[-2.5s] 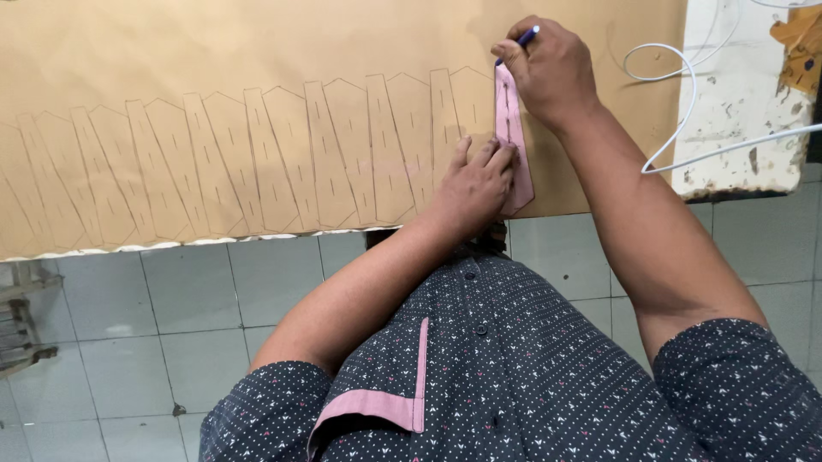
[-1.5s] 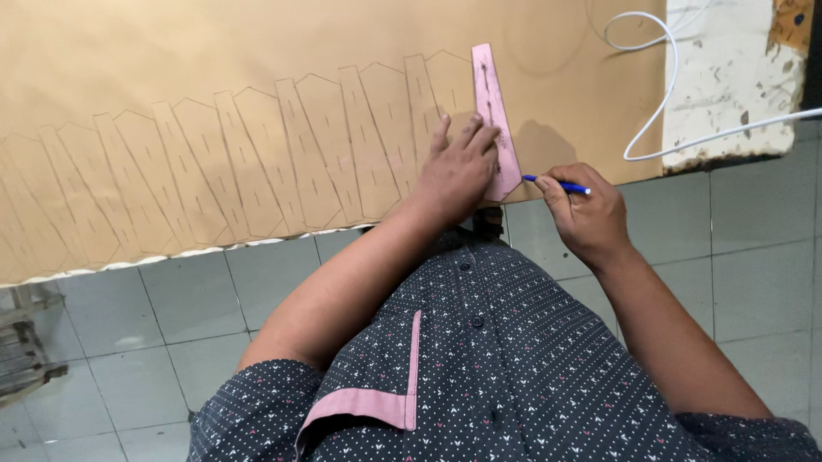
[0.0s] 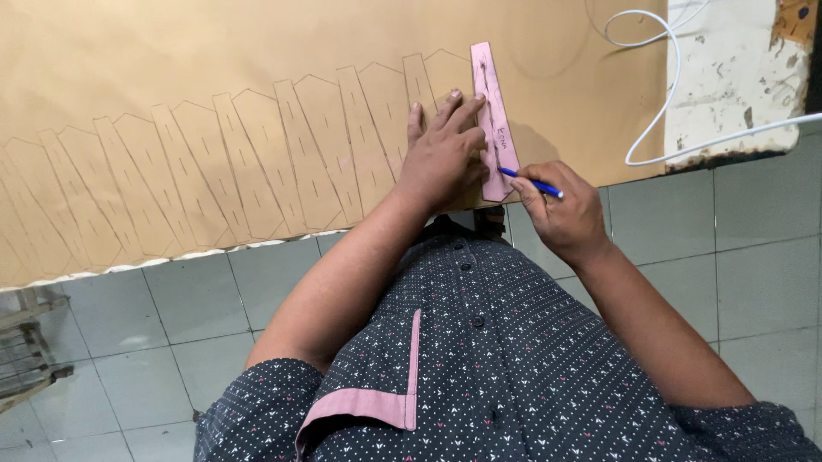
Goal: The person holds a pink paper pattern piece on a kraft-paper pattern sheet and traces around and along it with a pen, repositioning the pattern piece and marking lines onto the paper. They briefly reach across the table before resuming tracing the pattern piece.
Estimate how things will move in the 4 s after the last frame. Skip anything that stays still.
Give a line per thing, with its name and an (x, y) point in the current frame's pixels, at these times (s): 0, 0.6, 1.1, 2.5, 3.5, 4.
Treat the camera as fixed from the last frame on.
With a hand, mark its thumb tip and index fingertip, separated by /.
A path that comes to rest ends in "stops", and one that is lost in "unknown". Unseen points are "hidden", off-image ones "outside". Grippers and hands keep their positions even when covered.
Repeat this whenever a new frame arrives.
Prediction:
pink paper pattern piece: (492, 123) (493, 124) (493, 124) (534, 113) (511, 112) (511, 113)
blue pen: (532, 182) (526, 114) (526, 91) (574, 104) (546, 105) (545, 110)
left hand: (480, 174)/(476, 150) (481, 173)/(474, 157) (485, 175)/(476, 160) (472, 157)/(455, 109) (500, 143)/(490, 92) (503, 148)/(491, 94)
right hand: (516, 180)/(524, 176) (508, 112)/(520, 105) (513, 93)/(520, 83) (545, 121)/(539, 111) (517, 128)/(532, 119) (518, 130)/(534, 99)

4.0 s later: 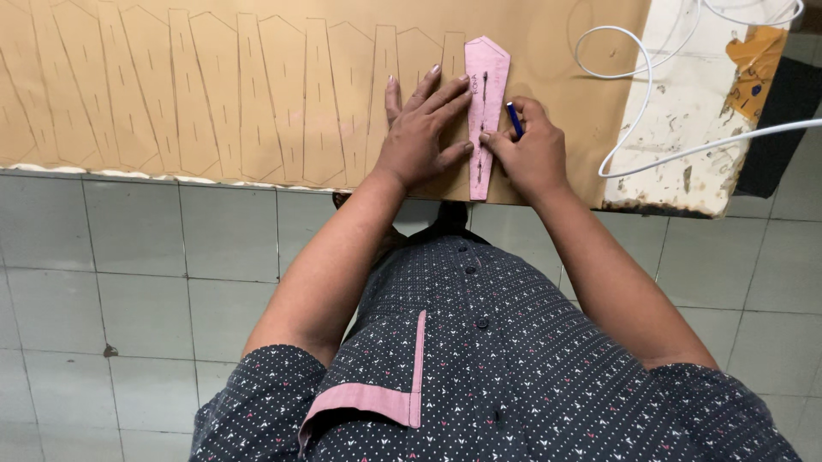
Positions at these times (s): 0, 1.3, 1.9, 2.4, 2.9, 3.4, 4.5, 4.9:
blue pen: (516, 122) (513, 128) (495, 99) (490, 44) (517, 15) (552, 53) (501, 222) (499, 151)
left hand: (469, 149)/(469, 92) (473, 152)/(479, 100) (487, 181)/(484, 138) (494, 169)/(491, 146) (487, 168)/(491, 147) (481, 169)/(487, 153) (467, 147)/(487, 128) (464, 134)/(482, 129)
right hand: (486, 135)/(509, 109) (485, 138)/(503, 101) (475, 103)/(488, 101) (471, 48)/(484, 46) (502, 9)/(514, 16) (539, 49)/(545, 49) (487, 227)/(492, 215) (480, 148)/(487, 138)

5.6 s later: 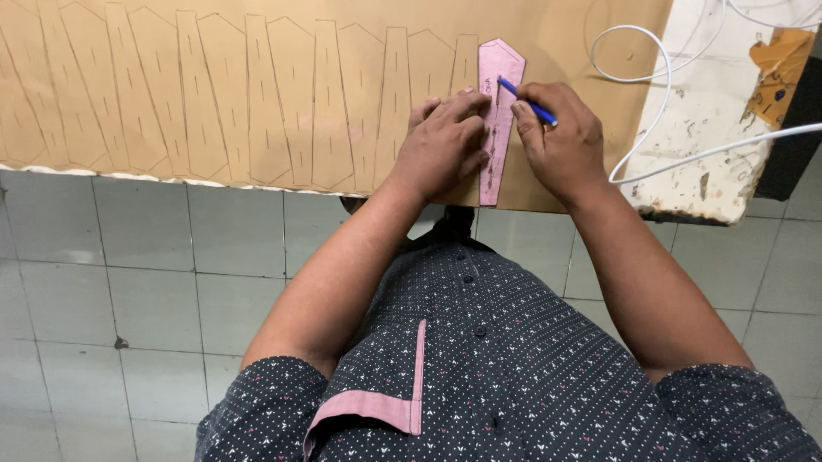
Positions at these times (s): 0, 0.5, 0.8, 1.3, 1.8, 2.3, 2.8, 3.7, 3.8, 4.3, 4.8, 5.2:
pink paper pattern piece: (496, 121) (497, 121) (497, 121) (495, 119) (487, 116) (478, 111) (474, 107) (516, 121) stops
blue pen: (528, 101) (533, 122) (528, 145) (524, 181) (553, 180) (538, 199) (520, 173) (556, 152) (553, 154) stops
left hand: (483, 157)/(477, 137) (484, 157)/(480, 137) (485, 158)/(480, 137) (483, 157)/(476, 136) (491, 166)/(471, 131) (438, 146)/(426, 112) (467, 148)/(444, 128) (493, 163)/(503, 106) stops
right hand: (520, 108)/(525, 96) (522, 123)/(528, 118) (518, 145)/(523, 141) (512, 183)/(516, 177) (537, 185)/(533, 183) (527, 202)/(522, 189) (504, 163)/(490, 151) (521, 166)/(534, 161) (521, 166)/(535, 162) (520, 164)/(532, 162) (521, 165)/(532, 144) (520, 163)/(534, 143)

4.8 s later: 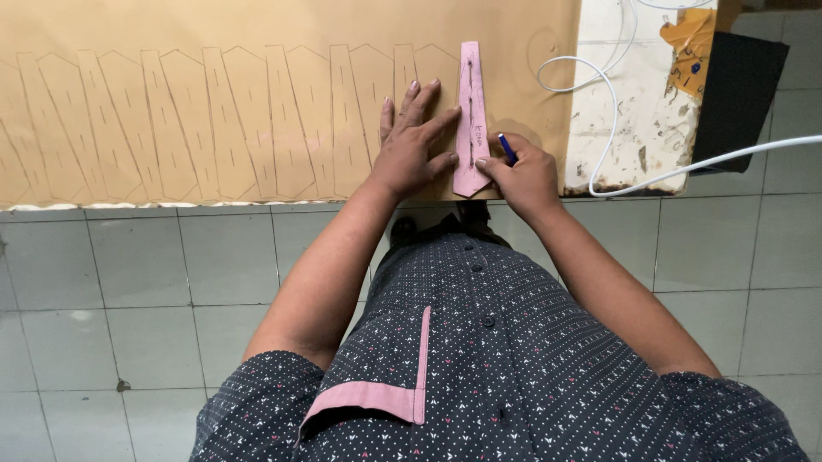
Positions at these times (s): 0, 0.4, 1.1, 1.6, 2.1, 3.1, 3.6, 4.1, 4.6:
blue pen: (509, 150) (507, 150) (503, 155) (501, 156) (471, 134) (484, 20) (506, 34) (525, 182) (498, 210)
left hand: (454, 160)/(456, 112) (453, 161)/(456, 112) (453, 162)/(456, 114) (448, 163)/(457, 125) (480, 204)/(469, 174) (476, 186)/(474, 164) (473, 183)/(471, 169) (461, 187)/(471, 145) (451, 160)/(455, 152)
right hand: (482, 162)/(490, 142) (481, 161)/(492, 141) (480, 164)/(490, 144) (480, 164)/(488, 143) (456, 137)/(462, 136) (469, 21)/(477, 21) (489, 31)/(500, 30) (517, 181)/(522, 178) (488, 214)/(493, 205)

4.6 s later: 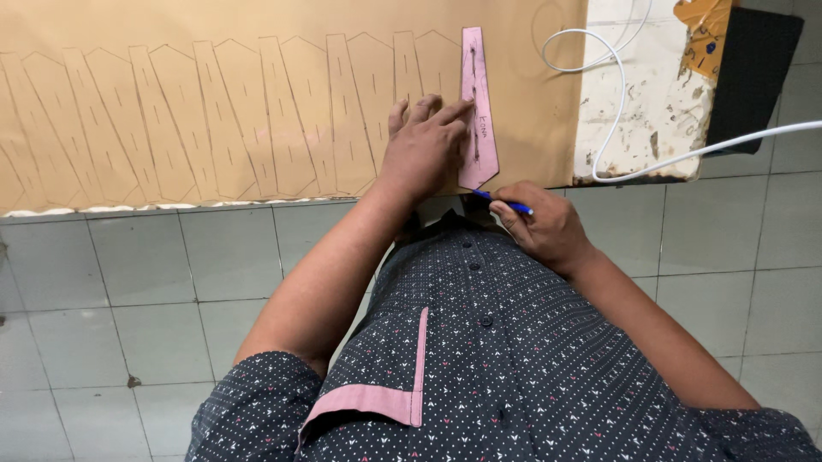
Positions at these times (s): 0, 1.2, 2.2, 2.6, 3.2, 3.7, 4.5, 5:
pink paper pattern piece: (475, 109) (478, 110) (477, 112) (475, 109) (504, 132) (499, 109) stops
blue pen: (505, 201) (505, 122) (499, 67) (530, 119) (552, 160) (543, 122) (535, 124) (532, 124)
left hand: (454, 150)/(458, 142) (460, 150)/(464, 145) (461, 149)/(465, 142) (468, 152)/(467, 137) (471, 123)/(483, 111) (483, 137)/(480, 90) (488, 147)/(485, 94) (488, 148)/(485, 95)
right hand: (494, 207)/(499, 197) (491, 123)/(499, 120) (488, 70)/(494, 59) (518, 131)/(505, 140) (553, 120)/(525, 143) (510, 135)/(520, 129) (504, 138)/(520, 134) (505, 140)/(522, 110)

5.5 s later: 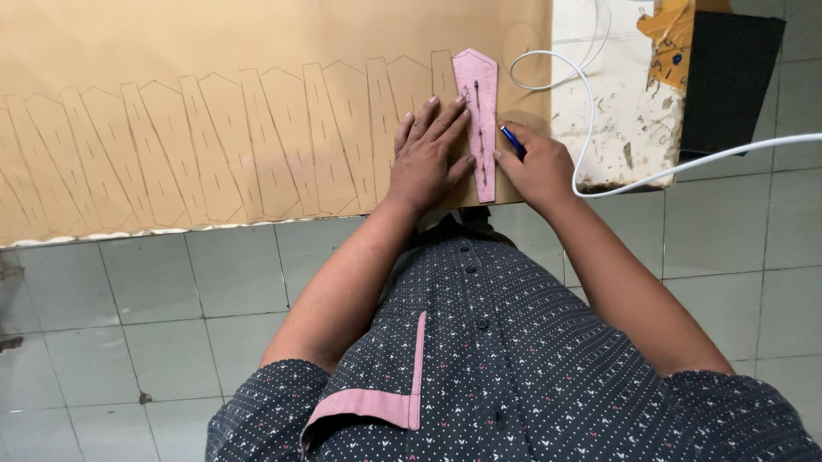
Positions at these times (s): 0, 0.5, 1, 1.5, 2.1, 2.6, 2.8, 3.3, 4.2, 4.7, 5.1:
blue pen: (514, 142) (513, 150) (510, 152) (493, 59) (479, 70) (496, 26) (503, 35) (523, 110) (510, 216) (522, 126) (506, 107)
left hand: (472, 162)/(465, 112) (469, 161)/(464, 112) (471, 162)/(475, 126) (470, 158)/(476, 129) (475, 163)/(477, 145) (475, 157)/(474, 148) (474, 156)/(475, 144) (471, 150)/(474, 140) (468, 133)/(477, 128) (467, 132)/(467, 123) (467, 134)/(463, 125)
right hand: (497, 154)/(505, 124) (493, 163)/(495, 127) (494, 165)/(495, 130) (476, 61)/(488, 56) (461, 74)/(476, 73) (484, 26)/(492, 21) (489, 35)/(499, 31) (509, 111)/(517, 102) (497, 221)/(503, 210) (509, 131)/(517, 120) (499, 114)/(503, 99)

